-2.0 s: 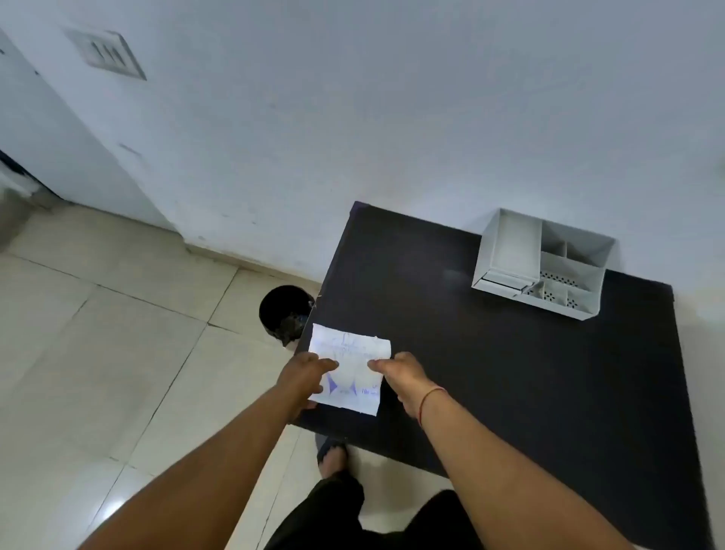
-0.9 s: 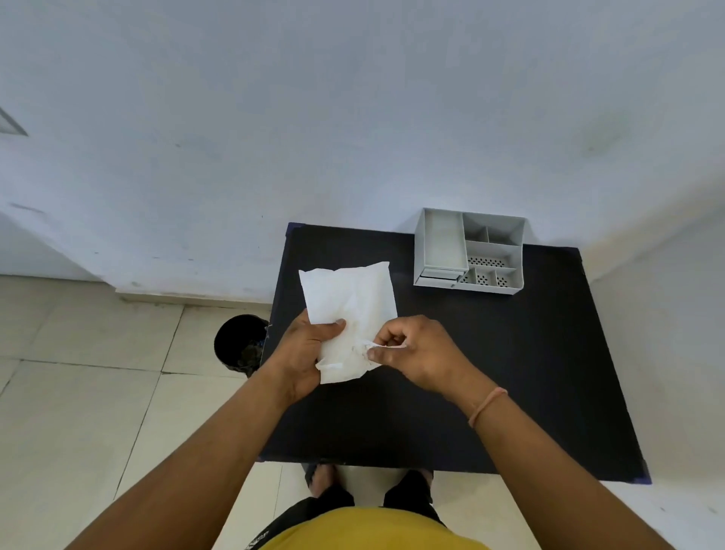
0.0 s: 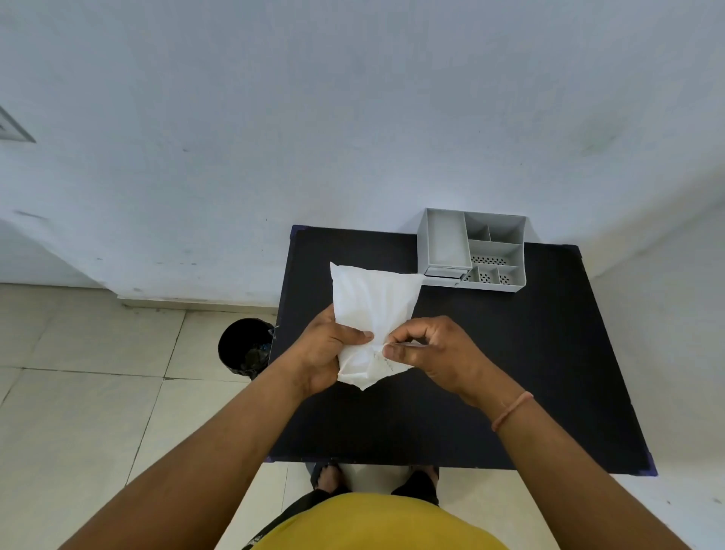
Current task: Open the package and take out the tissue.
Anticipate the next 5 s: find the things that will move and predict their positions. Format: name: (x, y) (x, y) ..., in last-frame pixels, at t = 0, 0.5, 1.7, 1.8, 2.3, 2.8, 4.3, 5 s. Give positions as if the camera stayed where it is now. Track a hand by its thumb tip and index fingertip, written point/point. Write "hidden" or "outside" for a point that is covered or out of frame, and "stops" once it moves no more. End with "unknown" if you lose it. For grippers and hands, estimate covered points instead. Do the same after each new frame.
white paper wrapper with blue print: (374, 320) (374, 339) (360, 342) (371, 354) (376, 375) (353, 365) (360, 381) (350, 390)
left hand: (373, 342)/(374, 304) (343, 310)/(349, 335) (372, 351)/(377, 352) (378, 358)/(383, 358) (373, 379)/(379, 386) (311, 320)/(297, 304) (334, 374)/(337, 360) (316, 357)/(326, 367)
right hand: (386, 352)/(384, 349) (389, 331)/(388, 330) (388, 366)/(373, 368) (369, 367)/(350, 365) (365, 388)/(361, 384) (380, 405)/(376, 363) (402, 379)/(389, 382) (376, 393)/(374, 382)

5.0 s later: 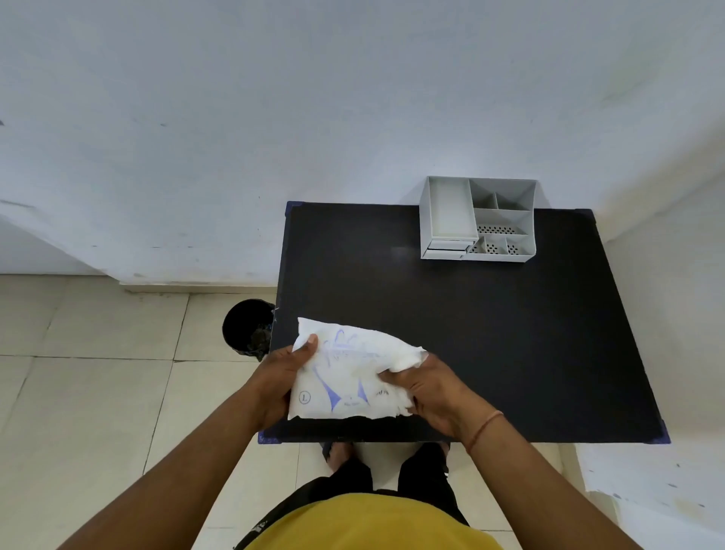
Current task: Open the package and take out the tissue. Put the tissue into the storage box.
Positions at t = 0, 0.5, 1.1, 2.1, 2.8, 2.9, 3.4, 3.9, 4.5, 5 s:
white paper wrapper with blue print: (353, 371) (335, 358) (364, 362) stops
folded white tissue: hidden (455, 350) (483, 337) (551, 334) (600, 314) (605, 311) (606, 309) (605, 313) (606, 326) (587, 327)
left hand: (315, 340)/(327, 350) (301, 334)/(300, 353) (457, 310)/(477, 320) (545, 355)/(537, 313) (606, 341)/(580, 296) (605, 336)/(581, 291) (622, 337)/(603, 284) (590, 335)/(597, 298) (581, 357)/(593, 304) (567, 334)/(577, 271)
right hand: (379, 376)/(377, 364) (483, 355)/(478, 342) (494, 360)/(485, 347) (593, 302)/(570, 313) (615, 300)/(599, 294) (641, 281)/(605, 299) (619, 318)/(582, 290) (617, 298)/(616, 273) (640, 323)/(595, 292) (613, 342)/(576, 322)

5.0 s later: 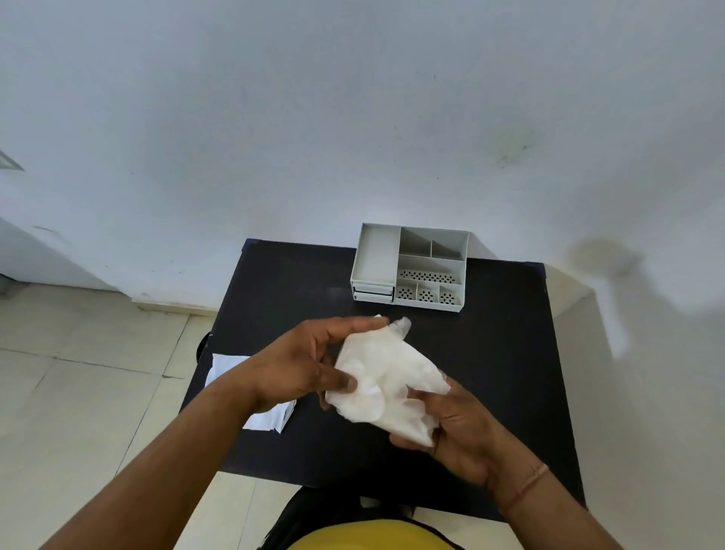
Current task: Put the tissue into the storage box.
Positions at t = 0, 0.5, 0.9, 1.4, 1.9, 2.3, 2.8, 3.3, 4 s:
folded white tissue: (385, 380) (393, 323) (420, 315) (418, 298) (413, 304) (377, 321) (368, 307) stops
left hand: (358, 384)/(381, 323) (344, 262)/(365, 268) (360, 292)/(364, 291) (364, 313)/(366, 314) (356, 317)/(364, 335) (362, 313)/(364, 316) (357, 310)/(355, 293) (351, 308)/(357, 296) (342, 341)/(352, 329)
right hand: (403, 398)/(390, 375) (401, 356)/(397, 338) (425, 342)/(424, 330) (419, 329)/(423, 317) (412, 327)/(409, 313) (382, 331)/(386, 315) (377, 318)/(373, 307) (379, 307)/(380, 306) (365, 317)/(381, 311)

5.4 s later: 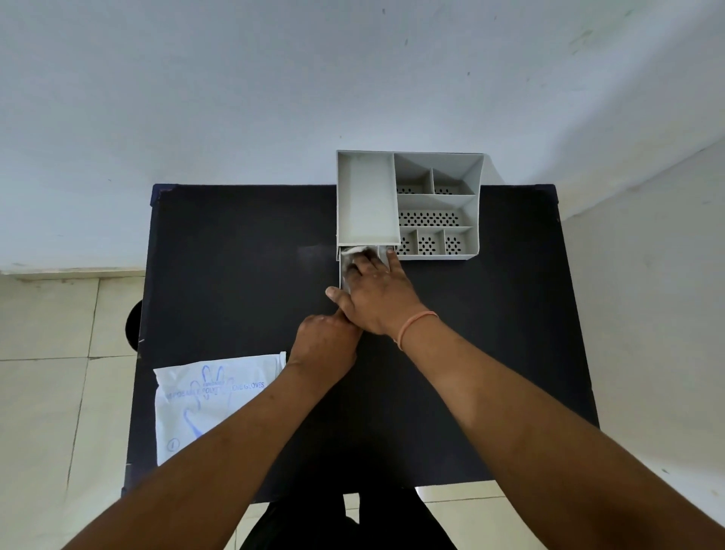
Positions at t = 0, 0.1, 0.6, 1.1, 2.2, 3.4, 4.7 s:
folded white tissue: (358, 259) (357, 259) (349, 272) (355, 266) (358, 273) (370, 284) (361, 255)
small grey organizer drawer: (362, 284) (364, 284) (361, 287) (362, 290) (366, 290) (370, 289) (367, 261)
left hand: (348, 335)/(348, 324) (347, 339)/(348, 328) (352, 328)/(353, 298) (355, 335)/(358, 323) (362, 341)/(365, 330) (365, 328)/(349, 281) (359, 274)/(364, 256)
right hand: (331, 287)/(350, 264) (335, 286)/(353, 270) (347, 288)/(359, 261) (351, 284)/(358, 268) (358, 277)/(363, 263) (399, 329)/(390, 269) (386, 294)/(378, 246)

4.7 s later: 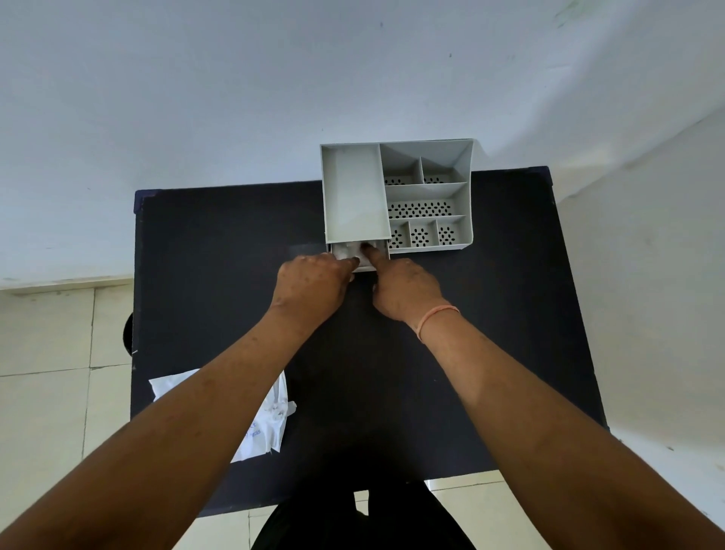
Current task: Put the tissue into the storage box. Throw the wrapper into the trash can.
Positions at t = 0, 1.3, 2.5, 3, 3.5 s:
white paper wrapper with blue print: (258, 420) (258, 420) (46, 488) outside outside
left hand: (350, 271)/(355, 252) (249, 268)/(268, 276) (51, 520)/(53, 492) outside outside
right hand: (379, 290)/(368, 241) (330, 285)/(323, 289) (81, 449)/(85, 444) outside outside

